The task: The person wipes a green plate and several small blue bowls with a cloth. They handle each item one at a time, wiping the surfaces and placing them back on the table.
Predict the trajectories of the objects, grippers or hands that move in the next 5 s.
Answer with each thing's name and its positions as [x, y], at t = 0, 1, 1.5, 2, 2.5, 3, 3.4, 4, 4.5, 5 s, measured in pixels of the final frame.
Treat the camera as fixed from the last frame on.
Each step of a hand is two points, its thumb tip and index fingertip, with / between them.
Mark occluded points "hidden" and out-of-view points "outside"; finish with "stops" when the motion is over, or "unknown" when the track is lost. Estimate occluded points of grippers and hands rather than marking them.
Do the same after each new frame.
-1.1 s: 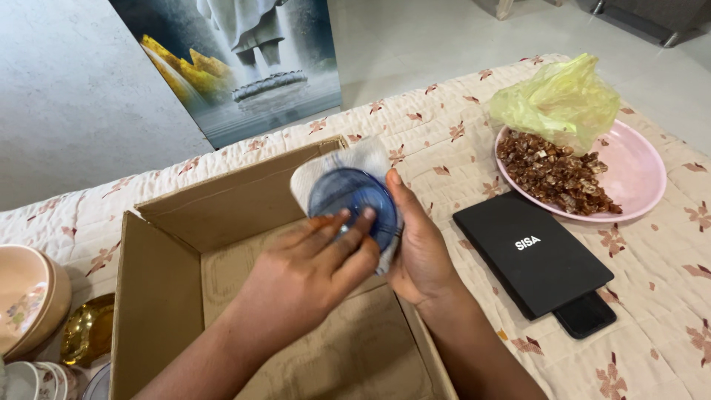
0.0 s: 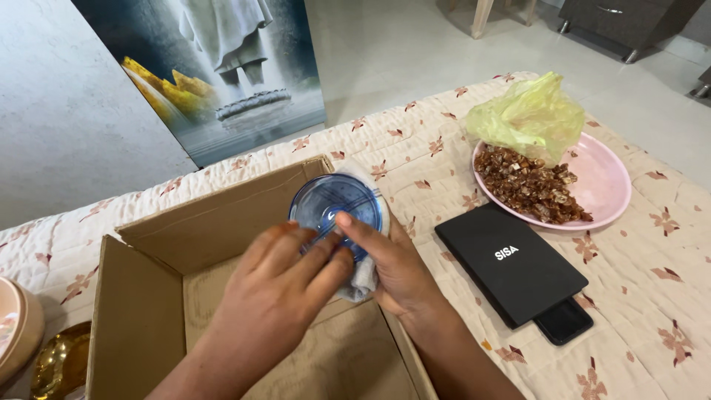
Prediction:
small blue glass bowl: [336, 217] [290, 232] [281, 248] [370, 269] [309, 235] [336, 231] [288, 234] [335, 222] [336, 246] [284, 251]
white cloth with blue stripes: [362, 228] [312, 236] [303, 260] [394, 235] [299, 228] [345, 217] [291, 213] [365, 231] [365, 228] [295, 232]
left hand: [323, 283]/[340, 252] [316, 261]/[282, 169] [231, 226]/[298, 188] [338, 291]/[337, 292] [293, 260]/[300, 241] [346, 283]/[347, 238] [289, 234]/[296, 210] [333, 281]/[348, 250] [358, 293]/[325, 214] [317, 302]/[235, 170]
right hand: [360, 211]/[341, 205] [321, 289]/[290, 239] [299, 315]/[288, 254] [414, 203]/[385, 213] [320, 294]/[304, 232] [386, 199]/[353, 181] [312, 254]/[299, 197] [358, 210]/[354, 178] [370, 202]/[356, 187] [307, 336]/[291, 242]

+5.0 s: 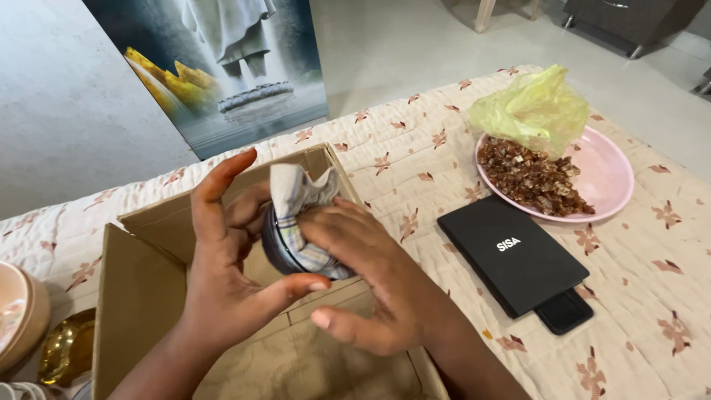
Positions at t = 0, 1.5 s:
small blue glass bowl: [293, 236] [337, 221]
white cloth with blue stripes: [304, 217] [339, 207]
left hand: [327, 285]/[244, 155] [340, 256]/[343, 208]
right hand: [317, 318]/[300, 227] [335, 269]/[334, 212]

